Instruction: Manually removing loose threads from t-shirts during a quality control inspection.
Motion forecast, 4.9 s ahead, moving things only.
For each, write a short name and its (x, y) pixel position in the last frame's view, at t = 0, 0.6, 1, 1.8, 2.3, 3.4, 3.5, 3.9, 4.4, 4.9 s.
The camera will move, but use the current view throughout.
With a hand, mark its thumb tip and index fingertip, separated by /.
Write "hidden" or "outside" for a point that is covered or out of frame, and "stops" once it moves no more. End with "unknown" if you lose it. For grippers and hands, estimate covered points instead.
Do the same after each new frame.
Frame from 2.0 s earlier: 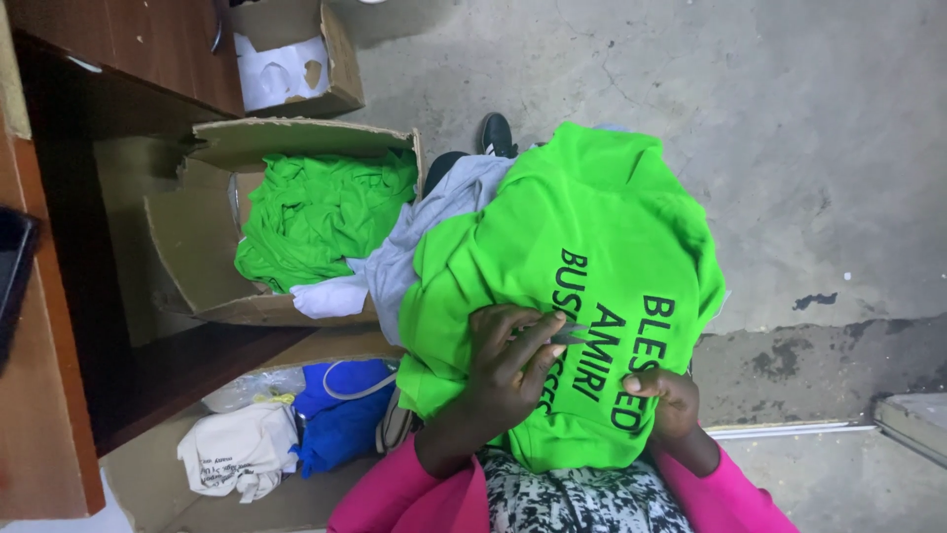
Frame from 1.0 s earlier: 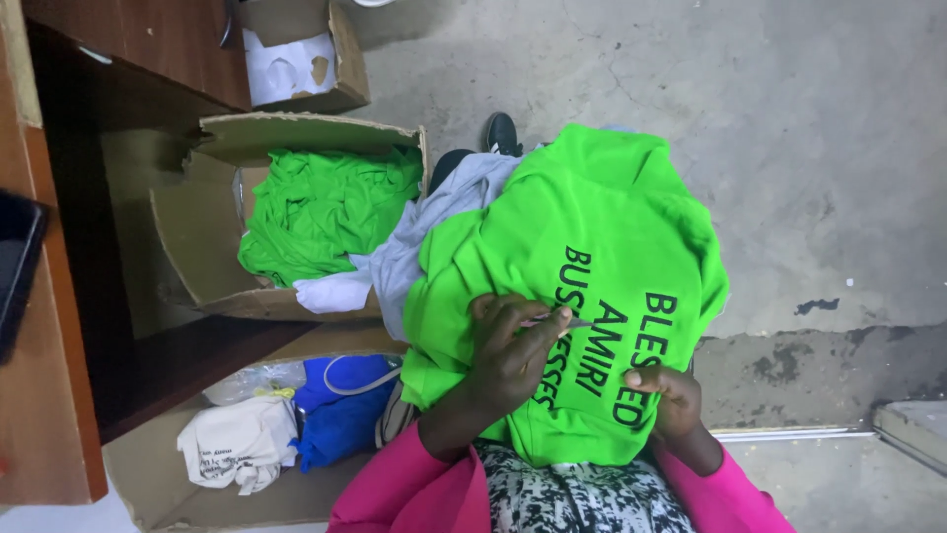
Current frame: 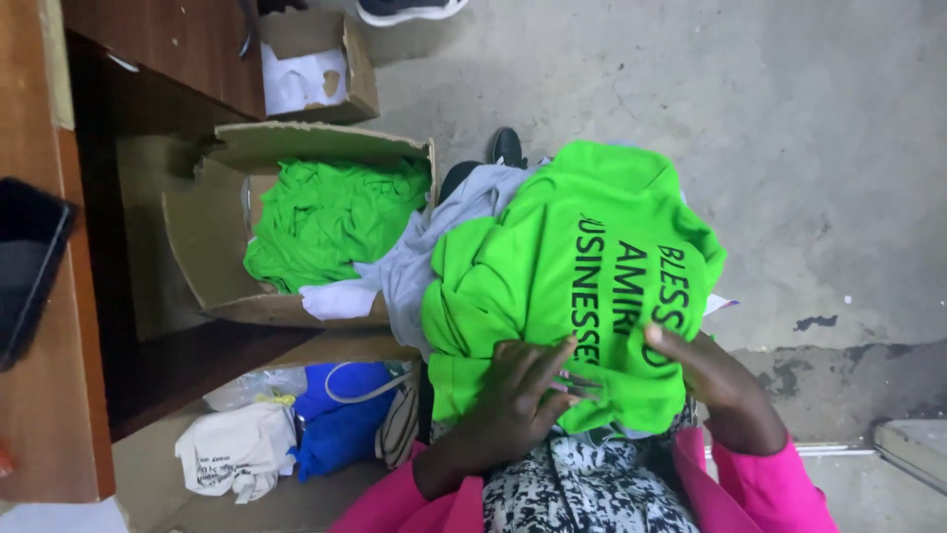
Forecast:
green t-shirt with black lettering: (577, 281) (579, 291) (577, 306) (583, 297) stops
small metal thread snips: (574, 385) (596, 460) (524, 320) (544, 318) (563, 367) (552, 365) stops
left hand: (575, 400)/(575, 353) (605, 486)/(630, 453) (568, 357)/(535, 294) (553, 309)/(547, 298) (554, 378)/(568, 346) (554, 376)/(554, 348) (554, 377)/(555, 350) (545, 375)/(553, 350) (552, 373)/(560, 347) (550, 367)/(555, 348)
right hand: (655, 315)/(620, 296) (660, 310)/(641, 279) (631, 405)/(583, 343) (582, 376)/(578, 330) (620, 365)/(601, 349) (616, 366)/(608, 347) (620, 377)/(608, 355) (620, 369)/(611, 348) (619, 368)/(609, 349) (615, 378)/(604, 357)

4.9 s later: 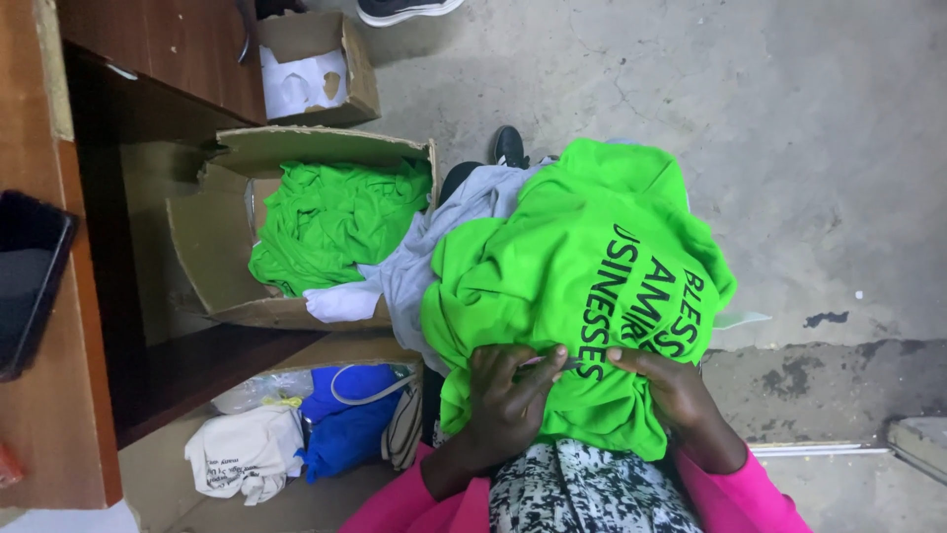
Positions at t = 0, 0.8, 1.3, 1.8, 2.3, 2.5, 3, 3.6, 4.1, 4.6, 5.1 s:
small metal thread snips: (559, 361) (564, 350) (563, 350) (564, 350) (568, 351) (568, 352) (567, 352) (570, 341) (561, 335) stops
left hand: (553, 368)/(558, 350) (556, 366)/(559, 341) (553, 365)/(564, 341) (551, 362)/(565, 340) (556, 365)/(567, 340) (552, 357)/(568, 343) (554, 358)/(563, 342) (560, 353)/(574, 327) (562, 350)/(568, 330) (556, 347)/(566, 329) (555, 346)/(565, 332)
right hand: (620, 377)/(609, 356) (601, 363)/(610, 321) (606, 361)/(610, 316) (608, 360)/(615, 307) (604, 362)/(605, 315) (604, 365)/(604, 325) (604, 366)/(601, 336) (601, 390)/(592, 366) (620, 386)/(616, 355) (617, 383)/(610, 355) (611, 389)/(609, 356)

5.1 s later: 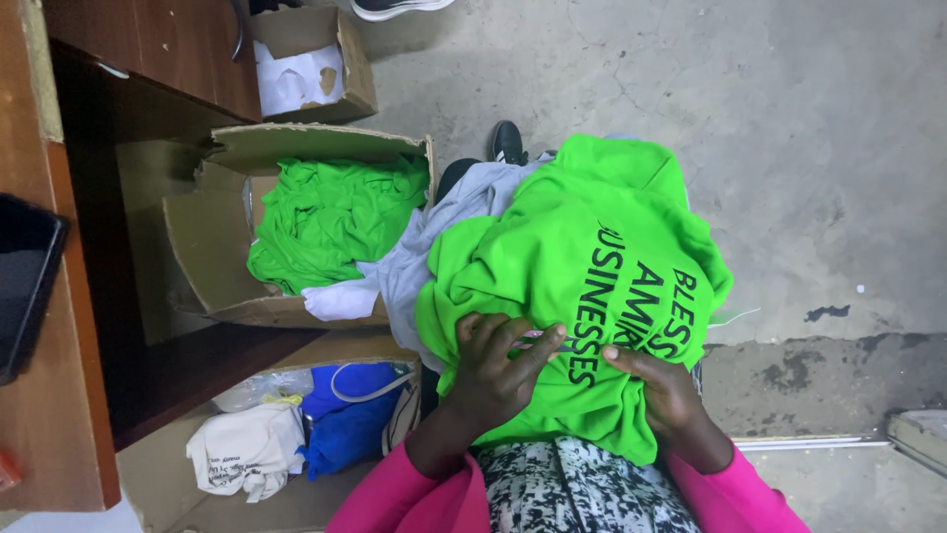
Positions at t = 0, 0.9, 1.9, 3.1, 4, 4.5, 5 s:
small metal thread snips: (555, 336) (556, 338) (554, 329) (555, 332) (555, 331) (555, 329) (582, 368)
left hand: (552, 345)/(562, 331) (556, 341)/(561, 326) (556, 345)/(554, 320) (551, 344)/(558, 316) (550, 335)/(561, 322) (551, 333)/(559, 322) (581, 379)/(593, 359)
right hand: (610, 387)/(608, 354) (613, 381)/(607, 355) (594, 373)/(587, 316) (597, 372)/(582, 320) (602, 376)/(601, 328) (604, 376)/(597, 325) (606, 324)/(593, 286)

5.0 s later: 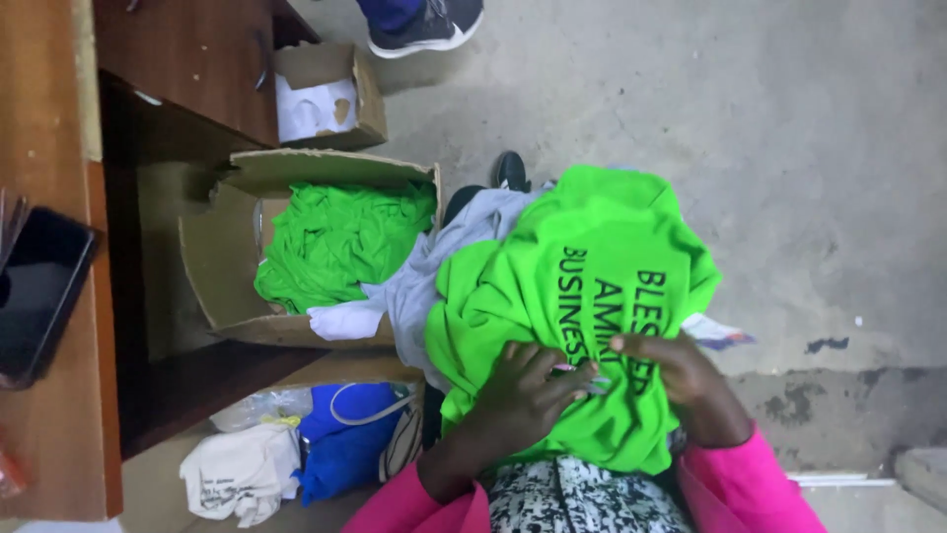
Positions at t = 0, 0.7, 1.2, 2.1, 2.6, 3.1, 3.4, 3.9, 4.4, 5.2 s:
small metal thread snips: (580, 375) (542, 332) (544, 323) (545, 326) (542, 329) (550, 328) (555, 323) (557, 331) (557, 337) (562, 328)
left hand: (579, 386)/(591, 366) (545, 346)/(551, 317) (543, 339)/(548, 313) (540, 329)/(551, 317) (540, 333)/(551, 317) (553, 340)/(559, 313) (557, 336)/(559, 309) (555, 344)/(561, 318) (561, 351)/(563, 326) (561, 342)/(573, 313)
right hand: (604, 334)/(592, 298) (623, 316)/(606, 318) (632, 305)/(611, 308) (621, 318)/(589, 316) (626, 319)/(600, 317) (603, 366)/(593, 340) (608, 337)/(604, 286) (608, 335)/(619, 284) stops

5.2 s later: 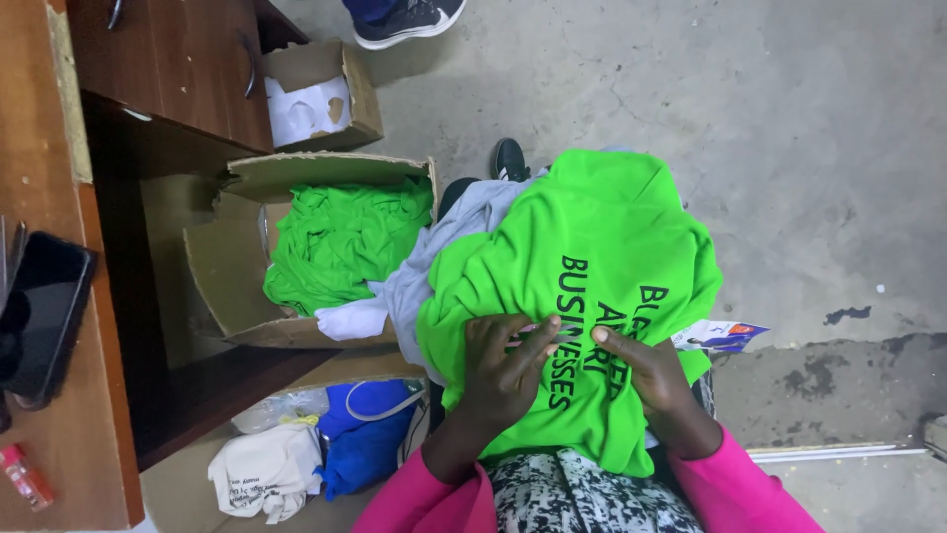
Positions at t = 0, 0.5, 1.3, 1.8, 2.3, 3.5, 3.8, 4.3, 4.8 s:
left hand: (551, 344)/(559, 315) (557, 343)/(565, 318) (550, 338)/(558, 322) (549, 338)/(556, 319) (544, 342)/(543, 316) (534, 345)/(534, 323) (537, 348)/(535, 325) (539, 348)/(539, 325) (543, 349)/(544, 325)
right hand: (595, 329)/(610, 280) (592, 329)/(607, 283) (583, 337)/(598, 288) (585, 337)/(598, 292) (598, 341)/(607, 298) (631, 370)/(610, 352) (631, 374)/(609, 349) (610, 379)/(608, 352) (611, 371)/(603, 351)

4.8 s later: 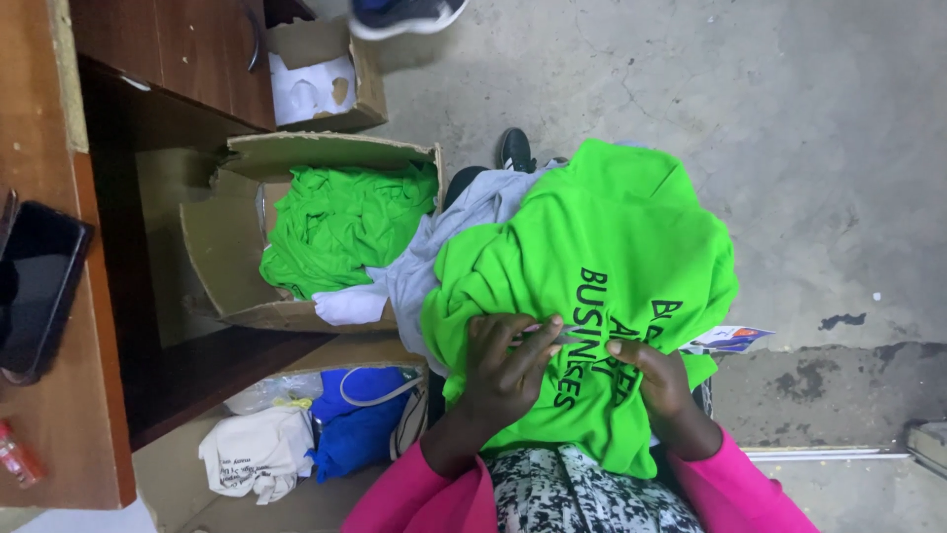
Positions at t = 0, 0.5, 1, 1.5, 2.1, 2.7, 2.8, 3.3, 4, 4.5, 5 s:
small metal thread snips: (555, 329) (556, 329) (555, 333) (567, 318) (567, 319) (572, 318) (570, 321) (568, 316) (564, 303) stops
left hand: (554, 345)/(558, 322) (548, 337)/(553, 321) (560, 340)/(557, 317) (564, 334)/(568, 308) (564, 334)/(570, 309) (573, 336)/(578, 308) (571, 333)/(578, 307) (568, 324)/(567, 304) (558, 318)/(562, 292) stops
right hand: (617, 369)/(609, 349) (616, 361)/(608, 342) (607, 348)/(610, 302) (605, 348)/(610, 299) (604, 349)/(611, 293) (596, 350)/(609, 297) (600, 345)/(610, 293) (603, 351)/(610, 304) (609, 363)/(609, 310) (601, 365)/(601, 310) (606, 374)/(598, 342)

